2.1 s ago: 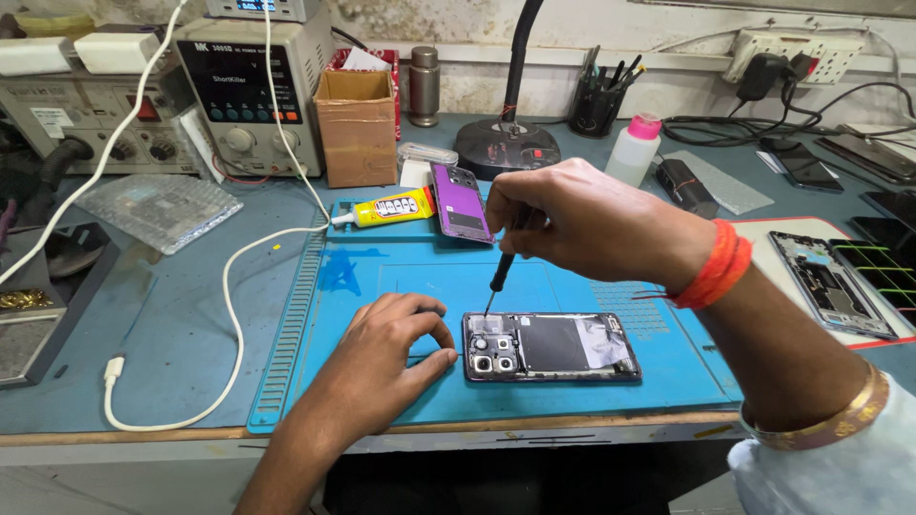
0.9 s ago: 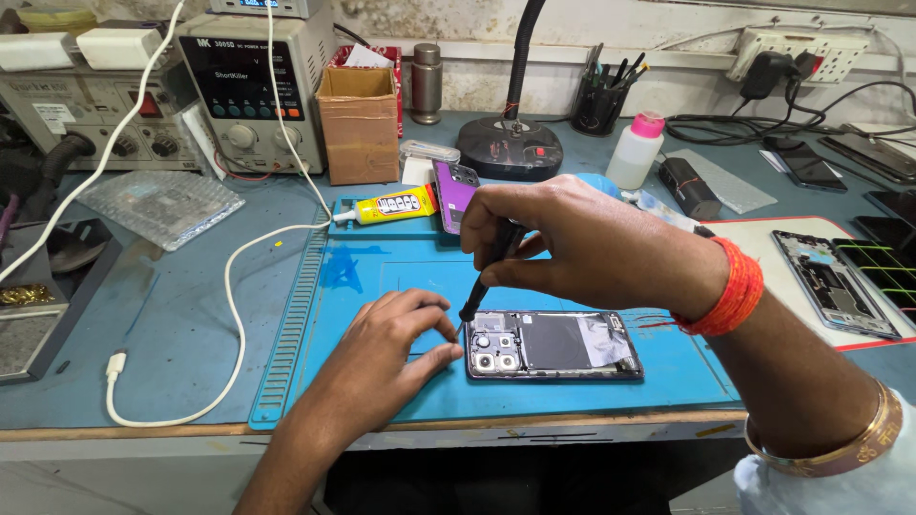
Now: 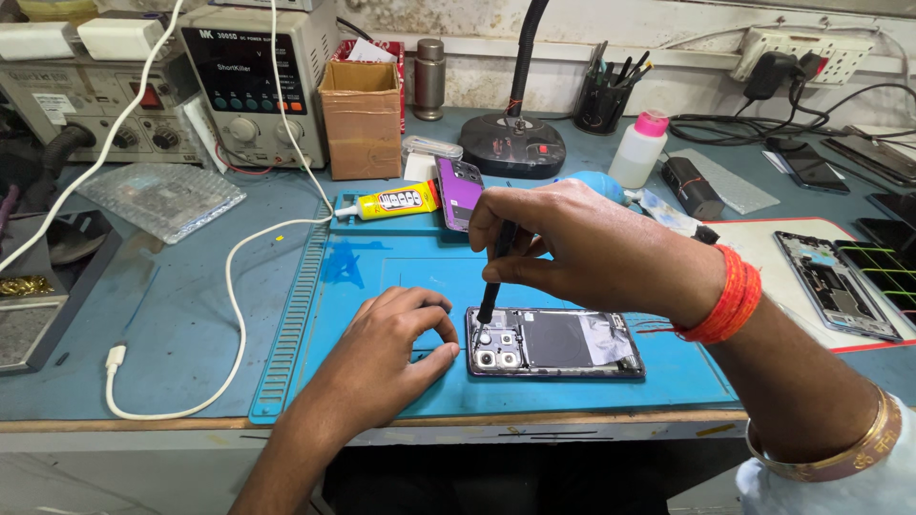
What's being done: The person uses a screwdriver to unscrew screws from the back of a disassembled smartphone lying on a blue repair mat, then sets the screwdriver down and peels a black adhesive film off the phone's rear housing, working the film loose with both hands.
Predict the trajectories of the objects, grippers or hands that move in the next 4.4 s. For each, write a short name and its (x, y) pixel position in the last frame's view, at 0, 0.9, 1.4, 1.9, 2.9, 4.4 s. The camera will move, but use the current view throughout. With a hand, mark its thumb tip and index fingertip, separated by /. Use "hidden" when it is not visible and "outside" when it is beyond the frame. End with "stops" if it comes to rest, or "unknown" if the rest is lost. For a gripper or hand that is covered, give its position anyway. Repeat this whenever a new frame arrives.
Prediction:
black precision screwdriver: (497, 263) (495, 263) (497, 264) (505, 265) (522, 275) (522, 280)
right hand: (483, 277)/(487, 244) (480, 292)/(474, 264) (480, 295)/(476, 252) (496, 284)/(490, 268) (512, 279)/(517, 285) (514, 295)/(502, 286)

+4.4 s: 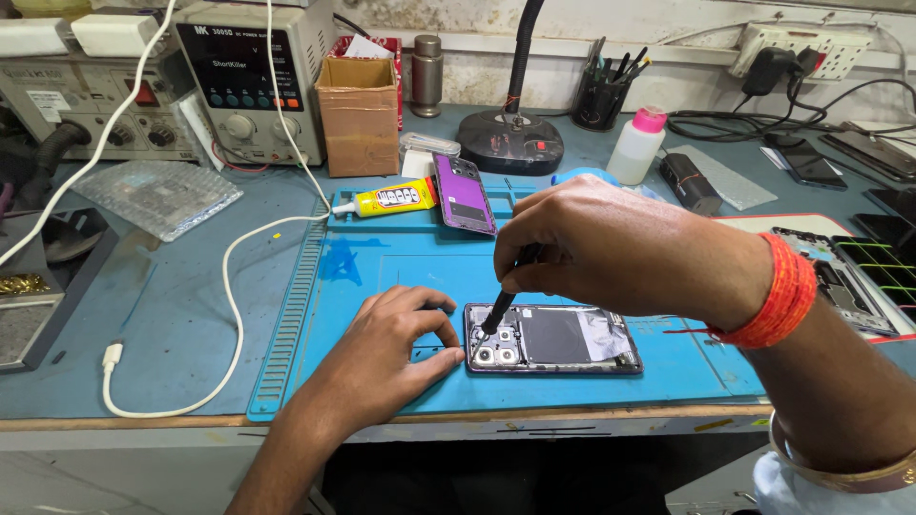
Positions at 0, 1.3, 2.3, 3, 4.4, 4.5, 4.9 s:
black precision screwdriver: (520, 276) (505, 285) (515, 285) (519, 285) (540, 288) stops
right hand: (512, 291)/(500, 283) (487, 319)/(463, 298) (499, 313)/(470, 286) (520, 305)/(511, 299) (533, 304)/(532, 297) stops

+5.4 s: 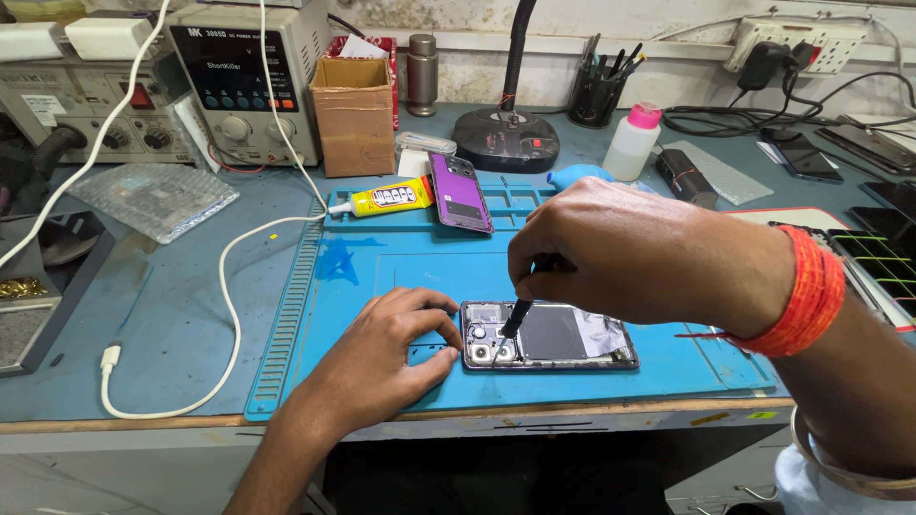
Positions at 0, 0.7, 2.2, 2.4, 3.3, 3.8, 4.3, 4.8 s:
black precision screwdriver: (532, 286) (529, 294) (590, 245) (599, 275) (637, 238) (549, 278) (524, 270) (501, 258)
left hand: (448, 359)/(447, 349) (447, 359)/(448, 347) (477, 390)/(465, 275) (477, 384)/(469, 278) (479, 386)/(472, 291) (480, 385)/(465, 302) (481, 386)/(470, 292) (479, 384)/(478, 311)
right hand: (530, 294)/(524, 290) (518, 309)/(515, 292) (596, 249)/(595, 233) (610, 283)/(613, 271) (649, 246)/(650, 232) (559, 280)/(551, 268) (527, 272)/(524, 261) (488, 272)/(493, 227)

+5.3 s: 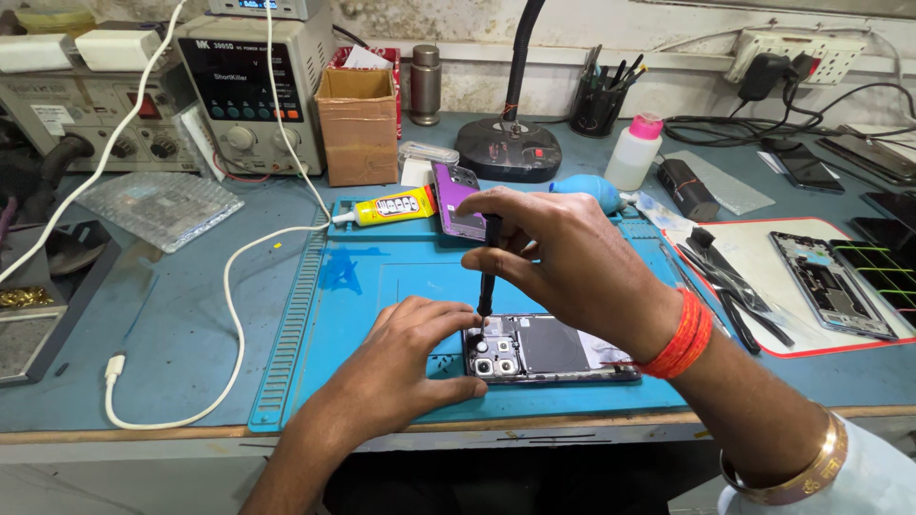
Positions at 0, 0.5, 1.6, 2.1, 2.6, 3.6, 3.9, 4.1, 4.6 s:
black precision screwdriver: (491, 259) (496, 258) (509, 269) (512, 272) (514, 274) (531, 281) (531, 279) (529, 274) (584, 241)
left hand: (480, 396)/(475, 320) (478, 396)/(475, 321) (481, 395)/(481, 323) (482, 393)/(482, 324) (482, 393)/(482, 324) (485, 395)/(483, 283) (486, 382)/(482, 307) (482, 369)/(473, 309) (489, 394)/(478, 294)
right hand: (466, 260)/(465, 207) (482, 269)/(460, 205) (496, 283)/(489, 243) (503, 288)/(493, 252) (507, 287)/(500, 258) (529, 284)/(529, 277) (534, 286)/(518, 271) (536, 281)/(518, 265) (596, 244)/(595, 228)

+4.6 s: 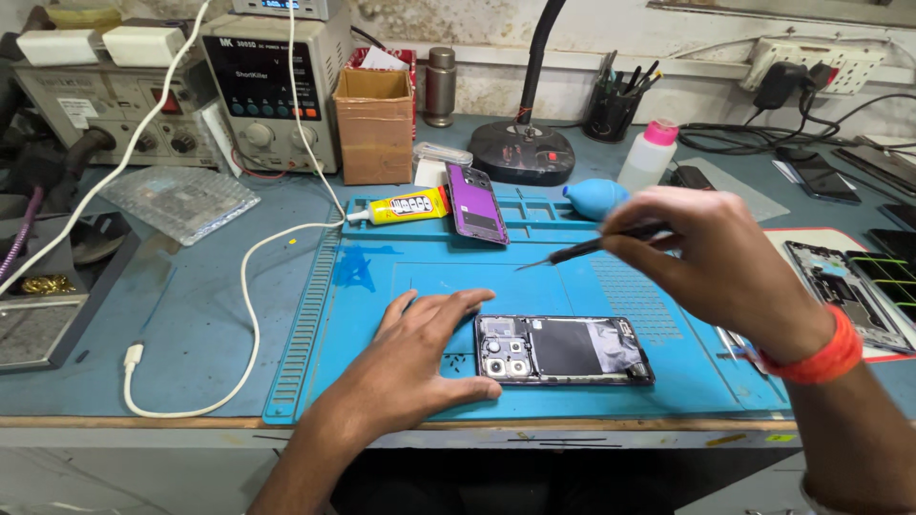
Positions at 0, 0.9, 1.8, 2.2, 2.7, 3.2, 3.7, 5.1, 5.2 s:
black precision screwdriver: (598, 245) (633, 301) stops
left hand: (497, 396)/(488, 296) (494, 402)/(496, 296) (490, 400)/(495, 295) (489, 399)/(495, 297) (488, 400)/(495, 298) (489, 400)/(496, 304) (490, 399)/(496, 303) (506, 398)/(504, 316) (509, 400)/(510, 314)
right hand: (609, 248)/(608, 232) (643, 313)/(647, 300) (649, 299)/(649, 289) (660, 289)/(663, 306) (623, 333)/(631, 356) (631, 328)/(634, 361) (630, 335)/(631, 349) (620, 318)/(547, 366) (609, 321)/(543, 356)

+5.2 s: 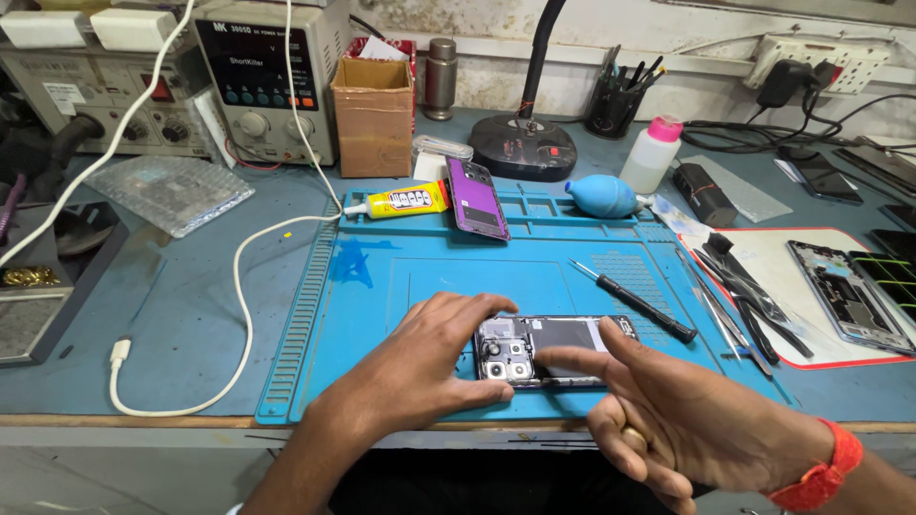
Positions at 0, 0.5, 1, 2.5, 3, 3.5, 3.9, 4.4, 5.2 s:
opened smartphone with purple frame: (558, 351) (546, 314) (489, 321) (564, 258) (562, 263) (533, 278) (445, 311) (468, 269) (530, 306)
left hand: (508, 399)/(510, 312) (480, 355)/(501, 280) (397, 315)/(382, 235) (493, 489)/(448, 357) (449, 422)/(412, 321) (413, 337)/(391, 257) (325, 293)/(334, 228) (334, 296)/(346, 242) (445, 334)/(449, 265)
right hand: (611, 319)/(542, 355) (568, 323)/(536, 299) (538, 338)/(489, 317) (590, 271)/(575, 246) (590, 273)/(570, 251) (556, 302)/(541, 270) (488, 321)/(440, 306) (502, 291)/(478, 264) (559, 306)/(541, 284)

